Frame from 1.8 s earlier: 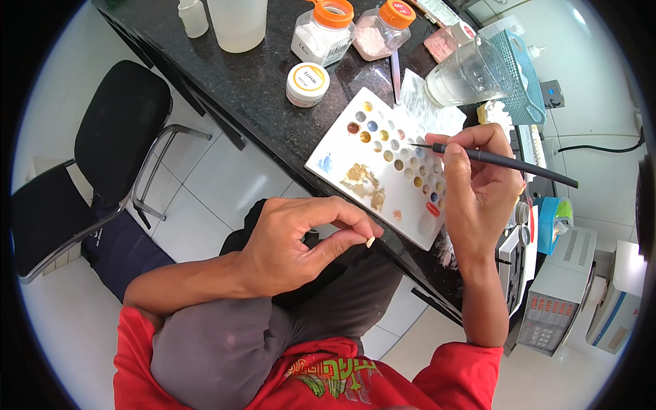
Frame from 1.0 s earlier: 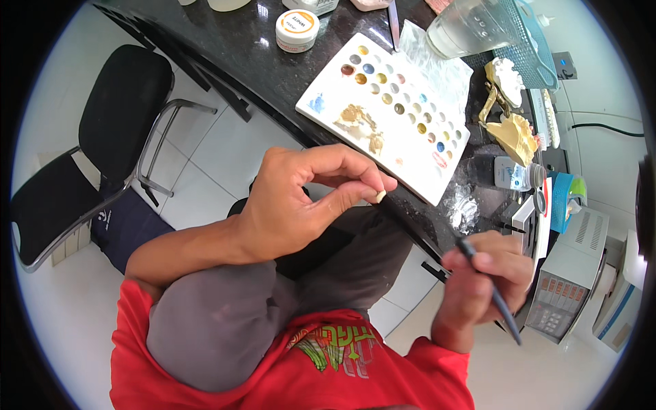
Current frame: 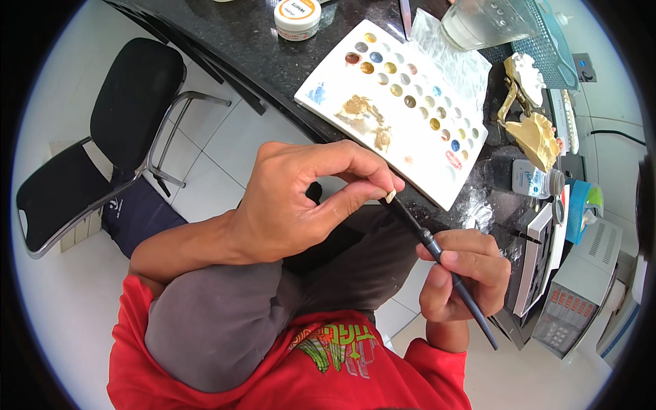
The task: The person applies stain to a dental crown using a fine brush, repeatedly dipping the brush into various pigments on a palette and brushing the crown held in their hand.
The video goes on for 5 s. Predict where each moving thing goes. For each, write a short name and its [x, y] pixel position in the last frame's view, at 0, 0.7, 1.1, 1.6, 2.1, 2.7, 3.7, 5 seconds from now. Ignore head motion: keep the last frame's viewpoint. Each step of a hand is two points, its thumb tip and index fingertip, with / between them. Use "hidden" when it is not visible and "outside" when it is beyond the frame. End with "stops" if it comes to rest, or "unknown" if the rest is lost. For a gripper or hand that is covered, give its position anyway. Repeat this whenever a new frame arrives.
small ivory dental crown: [391, 196] [391, 196] [390, 196] [387, 196] [388, 197] [389, 197] [390, 196] [374, 190]
left hand: [381, 187]/[382, 183] [382, 187]/[382, 183] [381, 187]/[382, 183] [379, 185]/[381, 182] [379, 187]/[381, 183] [381, 188]/[381, 183] [384, 189]/[378, 182] [370, 175]/[377, 184]
right hand: [426, 259]/[447, 253] [426, 259]/[450, 252] [430, 258]/[450, 250] [426, 256]/[448, 250] [428, 259]/[453, 252] [429, 262]/[451, 253] [430, 259]/[451, 247] [413, 261]/[442, 252]

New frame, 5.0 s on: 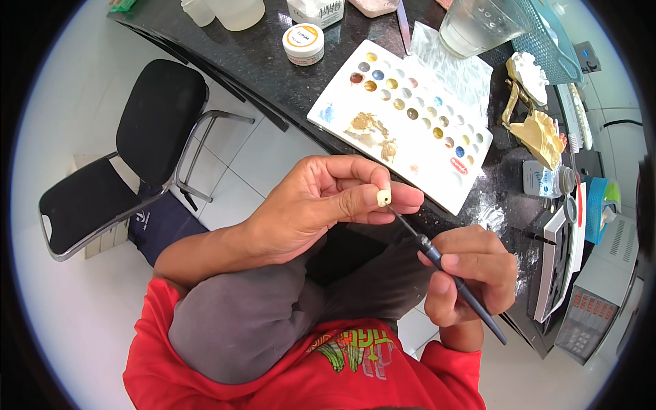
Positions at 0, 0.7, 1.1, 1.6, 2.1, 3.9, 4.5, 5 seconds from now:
black fine-tipped brush: [449, 272] [459, 269] [520, 255] [517, 246] [485, 264] [505, 92] [558, 184] [537, 180]
small ivory dental crown: [383, 198] [381, 199] [385, 206] [387, 207] [390, 206] [392, 212] [390, 215] [386, 213]
left hand: [378, 184]/[387, 192] [382, 188]/[382, 193] [387, 200]/[382, 197] [386, 199]/[386, 195] [389, 199]/[387, 198] [386, 205]/[393, 208] [385, 206]/[386, 209] [384, 203]/[384, 207]
right hand: [422, 263]/[447, 253] [434, 266]/[458, 259] [503, 237]/[511, 228] [492, 225]/[499, 216] [473, 265]/[490, 248] [468, 82]/[468, 79] [523, 158]/[528, 143] [495, 160]/[499, 148]

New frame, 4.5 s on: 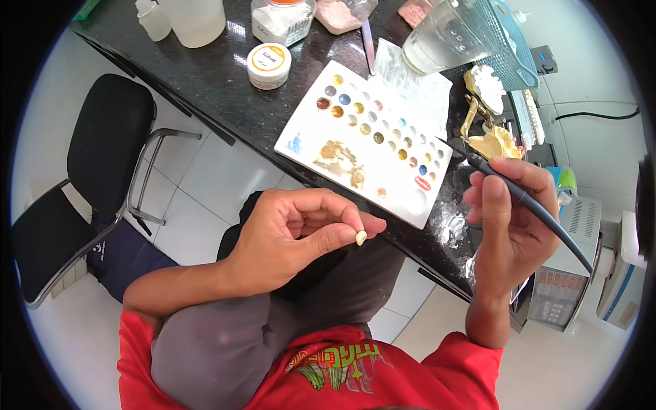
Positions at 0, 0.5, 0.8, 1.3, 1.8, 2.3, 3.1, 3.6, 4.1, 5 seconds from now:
black fine-tipped brush: [521, 196] [497, 189] [513, 210] [495, 242] [489, 246] [482, 243] [495, 257] [442, 285] [441, 288] [439, 290]
right hand: [487, 175]/[491, 160] [457, 174]/[461, 162] [479, 193]/[484, 179] [470, 228]/[477, 217] [465, 233]/[473, 224] [454, 228]/[461, 219] [470, 238]/[477, 229] [417, 276]/[432, 262] [415, 275]/[430, 263] [411, 281]/[432, 270]

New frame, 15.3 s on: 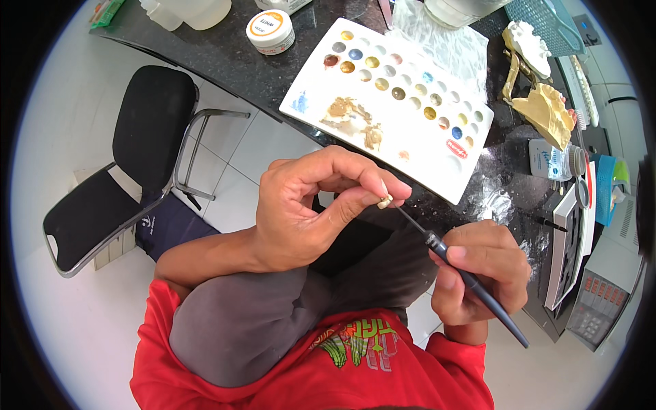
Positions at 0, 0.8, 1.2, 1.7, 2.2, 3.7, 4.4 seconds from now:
black fine-tipped brush: [463, 274] [477, 265] [449, 267] [446, 275] [496, 265] [563, 139] [556, 176]
small ivory dental crown: [380, 206] [377, 215] [349, 196] [350, 199] [358, 215] [341, 183] [359, 204]
right hand: [432, 259]/[451, 250] [445, 271]/[469, 256] [428, 273]/[461, 257] [419, 268]/[451, 254] [463, 268]/[491, 247] [538, 120]/[536, 95] [515, 154]/[527, 135]

